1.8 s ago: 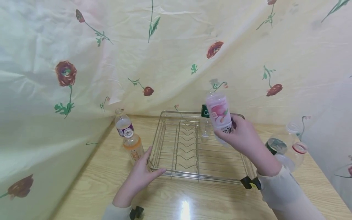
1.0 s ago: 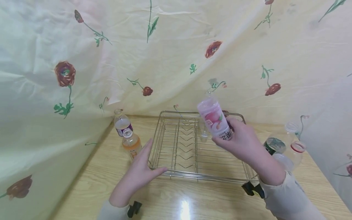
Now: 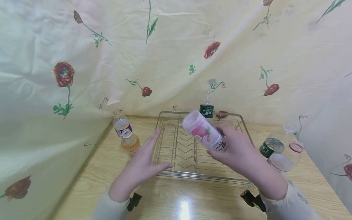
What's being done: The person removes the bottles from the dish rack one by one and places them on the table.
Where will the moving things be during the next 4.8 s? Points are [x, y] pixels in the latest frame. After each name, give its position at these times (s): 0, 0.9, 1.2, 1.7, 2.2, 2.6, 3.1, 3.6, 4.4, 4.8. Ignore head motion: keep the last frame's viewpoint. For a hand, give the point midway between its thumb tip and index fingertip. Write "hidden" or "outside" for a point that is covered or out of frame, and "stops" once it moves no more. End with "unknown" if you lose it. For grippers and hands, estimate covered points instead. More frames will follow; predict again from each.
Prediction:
peach tea bottle with pink and white label: [206, 134] [197, 150] [195, 153] [194, 157] [191, 157] [191, 158] [189, 156] [185, 155] [170, 152] [165, 153]
left hand: [172, 146] [177, 148] [179, 148] [187, 151] [193, 154] [192, 151] [187, 153] [181, 155] [166, 155] [162, 158]
right hand: [217, 141] [209, 152] [207, 154] [204, 160] [203, 160] [201, 160] [201, 153] [220, 143] [246, 148] [251, 153]

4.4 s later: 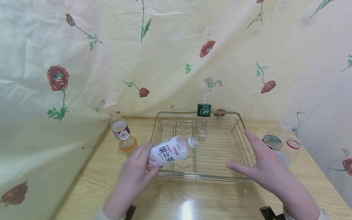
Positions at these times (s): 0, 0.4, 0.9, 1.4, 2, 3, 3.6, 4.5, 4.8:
peach tea bottle with pink and white label: [167, 153] [162, 153] [155, 155] [145, 156] [134, 159] [114, 159] [108, 157] [107, 158] [109, 161]
left hand: [163, 156] [159, 158] [155, 160] [148, 161] [140, 164] [123, 167] [119, 164] stops
right hand: [243, 146] [249, 151] [251, 158] [253, 160] stops

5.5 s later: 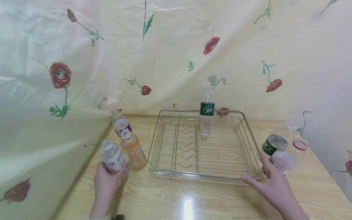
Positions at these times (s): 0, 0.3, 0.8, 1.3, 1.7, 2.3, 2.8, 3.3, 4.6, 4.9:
left hand: [122, 166] [123, 166] [121, 165] [110, 157] [108, 152] [107, 144] [116, 137] [128, 132] [179, 121] [187, 120]

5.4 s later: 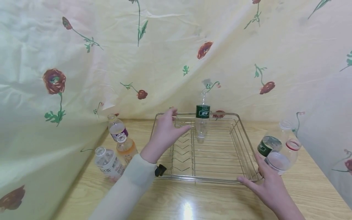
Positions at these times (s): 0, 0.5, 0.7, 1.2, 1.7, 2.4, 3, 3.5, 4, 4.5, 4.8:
left hand: [190, 117] [197, 117] [200, 114] [201, 114] [204, 115] [208, 119] [210, 119] stops

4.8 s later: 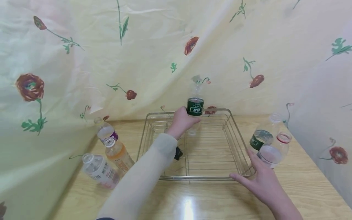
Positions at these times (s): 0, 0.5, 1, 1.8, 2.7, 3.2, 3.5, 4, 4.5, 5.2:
clear water bottle with green label: [195, 108] [199, 107] [196, 109] [192, 115] [189, 120] [188, 125] [187, 130] [187, 133] [187, 135] [189, 139]
left hand: [201, 116] [204, 114] [201, 117] [195, 122] [189, 127] [188, 131] [186, 136] [184, 139] [184, 140] [184, 143]
right hand: [246, 160] [246, 159] [246, 159] [246, 159] [246, 159] [246, 159] [246, 160] [246, 159] [247, 157] [238, 153]

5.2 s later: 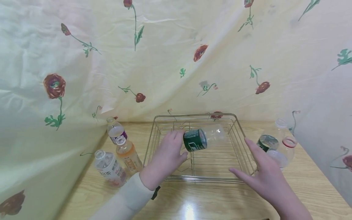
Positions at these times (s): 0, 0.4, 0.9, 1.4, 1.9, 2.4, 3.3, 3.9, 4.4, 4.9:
clear water bottle with green label: [196, 140] [197, 142] [200, 147] [203, 151] [205, 154] [205, 155] [210, 152] [219, 149] [227, 149] [241, 149]
left hand: [191, 143] [192, 144] [194, 147] [198, 152] [202, 155] [203, 153] [196, 148] [177, 150] [166, 153] [161, 156]
right hand: [243, 155] [239, 152] [233, 152] [225, 153] [219, 155] [217, 156] [223, 154] [229, 150] [238, 152] [249, 154]

